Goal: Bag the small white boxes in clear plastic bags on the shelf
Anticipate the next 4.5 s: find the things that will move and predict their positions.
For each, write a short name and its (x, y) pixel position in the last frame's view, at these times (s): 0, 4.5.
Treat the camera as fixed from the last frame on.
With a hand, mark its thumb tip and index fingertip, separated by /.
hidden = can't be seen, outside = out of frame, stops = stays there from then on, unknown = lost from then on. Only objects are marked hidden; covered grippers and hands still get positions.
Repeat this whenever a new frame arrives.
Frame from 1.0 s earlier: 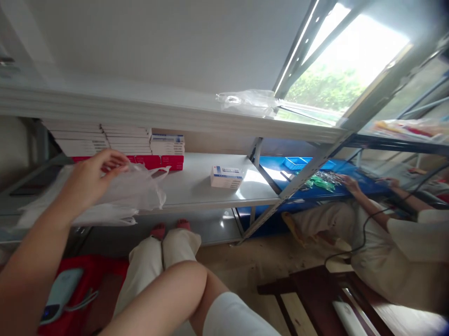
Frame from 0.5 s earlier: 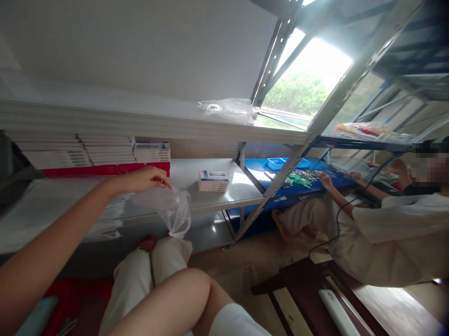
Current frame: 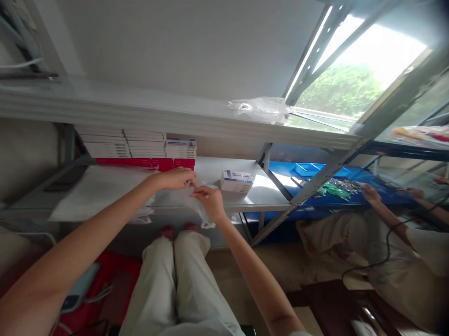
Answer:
clear plastic bag: (193, 200) (198, 191)
left hand: (183, 183)/(192, 188) (205, 180)/(208, 175)
right hand: (190, 192)/(193, 194) (239, 188)/(233, 171)

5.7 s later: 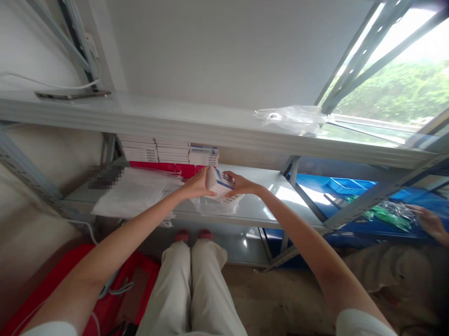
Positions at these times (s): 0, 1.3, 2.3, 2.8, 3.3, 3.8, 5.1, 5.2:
clear plastic bag: (213, 204) (216, 198) (226, 199) (226, 201) (225, 200) (226, 199) (222, 197) (222, 197)
stack of small white and blue boxes: (221, 184) (226, 190) (227, 195) (226, 195) (226, 196) (228, 196) (220, 194) (220, 194)
left hand: (217, 195)/(213, 169) (204, 195)/(203, 196) (215, 201)/(216, 183) (211, 199)/(212, 184) (210, 197)/(209, 179) (212, 200)/(216, 185) (202, 194)/(209, 183) (201, 194)/(208, 183)
right hand: (226, 198)/(220, 174) (230, 200)/(230, 180) (237, 203)/(240, 185) (240, 206)/(238, 207) (241, 206)/(242, 205) (241, 197)/(241, 200) (239, 196)/(237, 195) (240, 193)/(237, 194)

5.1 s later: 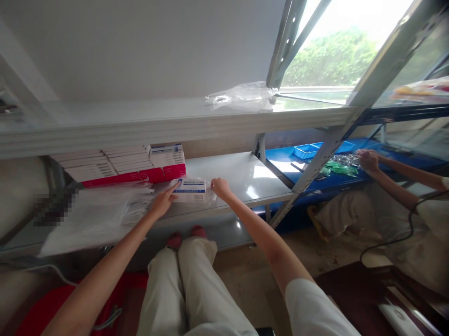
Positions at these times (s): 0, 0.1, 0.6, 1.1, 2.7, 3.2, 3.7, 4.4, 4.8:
clear plastic bag: (194, 193) (194, 193) (191, 192) (186, 193) (183, 191) (184, 195) (183, 195) (180, 191) (180, 188)
stack of small white and blue boxes: (190, 191) (189, 191) (187, 191) (186, 193) (186, 193) (183, 197) (181, 196) (179, 195) (174, 196)
left hand: (174, 196)/(179, 183) (173, 196)/(178, 183) (174, 197)/(177, 183) (164, 198)/(168, 192) (155, 181)/(159, 182) (162, 204)/(165, 202) (161, 216)/(163, 221) (165, 191)/(169, 187) (149, 178)/(156, 173)
right hand: (213, 187)/(211, 187) (214, 184)/(211, 185) (204, 177)/(206, 175) (211, 190)/(204, 186) (206, 183)/(206, 184) (177, 193)/(177, 194) unknown

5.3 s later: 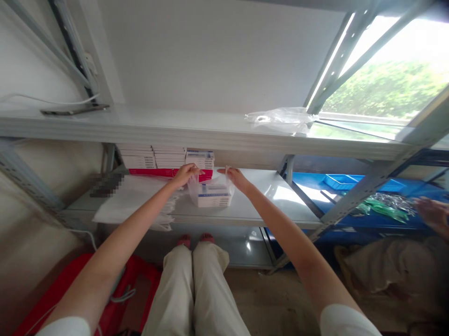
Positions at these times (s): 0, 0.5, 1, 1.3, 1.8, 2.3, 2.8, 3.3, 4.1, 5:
clear plastic bag: (211, 189) (213, 194) (211, 194) (211, 197) (209, 194) (210, 194) (210, 195) (211, 194) (213, 195) (243, 189)
stack of small white and blue boxes: (213, 195) (213, 195) (213, 195) (213, 195) (213, 195) (213, 195) (213, 195) (213, 195) (215, 195) (244, 190)
left hand: (201, 169)/(198, 173) (215, 177)/(220, 178) (213, 179)/(215, 179) (219, 182)/(219, 181) (218, 176)/(219, 177) (204, 179)/(205, 181) (208, 188)/(212, 186) unknown
right hand: (223, 168)/(220, 174) (216, 173)/(214, 172) (215, 179)/(215, 180) (210, 183)/(210, 179) (209, 182)/(207, 185) unknown

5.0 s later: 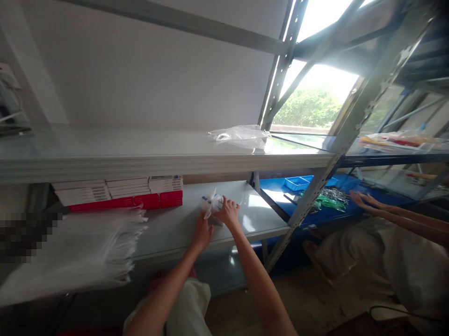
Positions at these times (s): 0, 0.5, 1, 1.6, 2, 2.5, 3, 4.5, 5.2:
clear plastic bag: (215, 207) (246, 189) stops
stack of small white and blue boxes: (215, 209) (247, 190) stops
clear plastic bag: hidden hidden hidden (79, 255) (79, 255) (79, 255) (75, 254) (157, 227) (186, 243)
left hand: (211, 226)/(208, 214) (211, 222)/(210, 212) (213, 221)/(211, 212) (204, 223)/(208, 217) (203, 241)/(203, 225) (119, 246)/(119, 234) (89, 256)/(91, 259) (151, 215)/(152, 221) (169, 275)/(184, 268)
right hand: (215, 212)/(224, 197) (247, 193)/(258, 186) (244, 183)/(256, 177) (210, 221)/(207, 214) (209, 220)/(207, 214) (212, 221)/(206, 218) (211, 221)/(207, 217) (173, 217)/(167, 200) (205, 215)/(198, 211)

